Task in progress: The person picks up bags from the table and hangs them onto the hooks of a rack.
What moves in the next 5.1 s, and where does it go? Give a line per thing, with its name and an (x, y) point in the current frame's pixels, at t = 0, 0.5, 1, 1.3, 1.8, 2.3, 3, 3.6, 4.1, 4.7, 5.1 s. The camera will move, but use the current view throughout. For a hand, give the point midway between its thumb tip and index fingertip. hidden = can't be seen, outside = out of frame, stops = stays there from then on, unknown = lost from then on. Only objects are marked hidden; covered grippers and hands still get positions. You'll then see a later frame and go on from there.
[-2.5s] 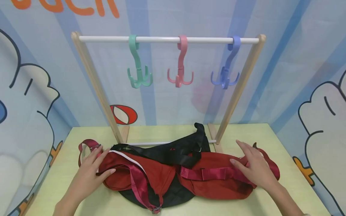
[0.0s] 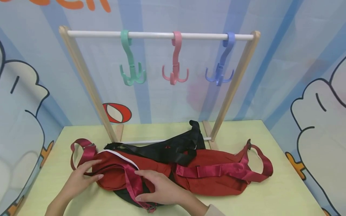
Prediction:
left hand: (109, 163) (107, 164) (106, 165) (106, 166) (106, 167) (106, 168) (102, 170) stops
right hand: (138, 178) (131, 181) (129, 173) (128, 172) (127, 172) (127, 175) (129, 181) (126, 180) (125, 179) (131, 182) (128, 182)

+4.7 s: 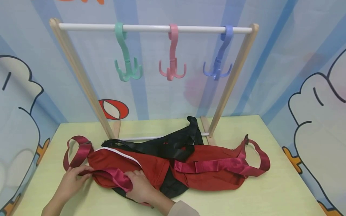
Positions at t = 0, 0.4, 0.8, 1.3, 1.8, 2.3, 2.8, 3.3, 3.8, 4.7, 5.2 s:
left hand: (99, 167) (99, 167) (99, 168) (98, 167) (96, 161) (98, 156) (102, 156) (106, 153) (105, 146) (101, 130) (100, 123)
right hand: (129, 179) (126, 179) (130, 179) (128, 179) (127, 170) (132, 164) (139, 161) (148, 153) (149, 142) (148, 128) (148, 123)

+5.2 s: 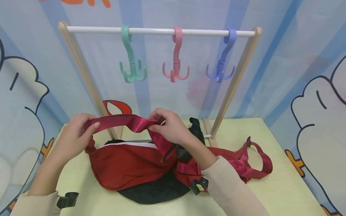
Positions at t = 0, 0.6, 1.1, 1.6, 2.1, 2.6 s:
red waist bag with white zipper: (131, 164) (132, 164) (132, 164) (132, 163) (133, 162) (135, 157)
left hand: (104, 123) (103, 115) (104, 111) (103, 105) (102, 98) (101, 87)
right hand: (151, 124) (151, 117) (152, 113) (151, 107) (150, 98) (148, 89)

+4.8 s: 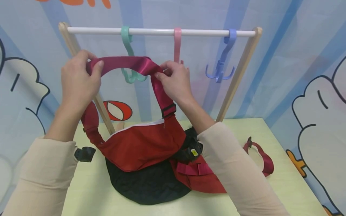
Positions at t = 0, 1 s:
right hand: (157, 74) (161, 67)

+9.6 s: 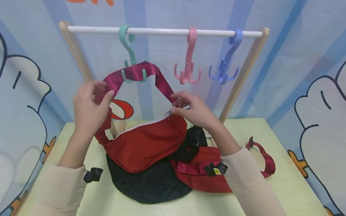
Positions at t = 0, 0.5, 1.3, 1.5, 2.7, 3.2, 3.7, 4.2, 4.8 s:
left hand: (114, 90) (128, 106) (158, 133) (165, 138) (184, 147) (183, 147) (181, 151) (179, 152) (171, 155)
right hand: (171, 104) (181, 115) (190, 134) (191, 137) (190, 146) (191, 150) (192, 152) (192, 155) (194, 156)

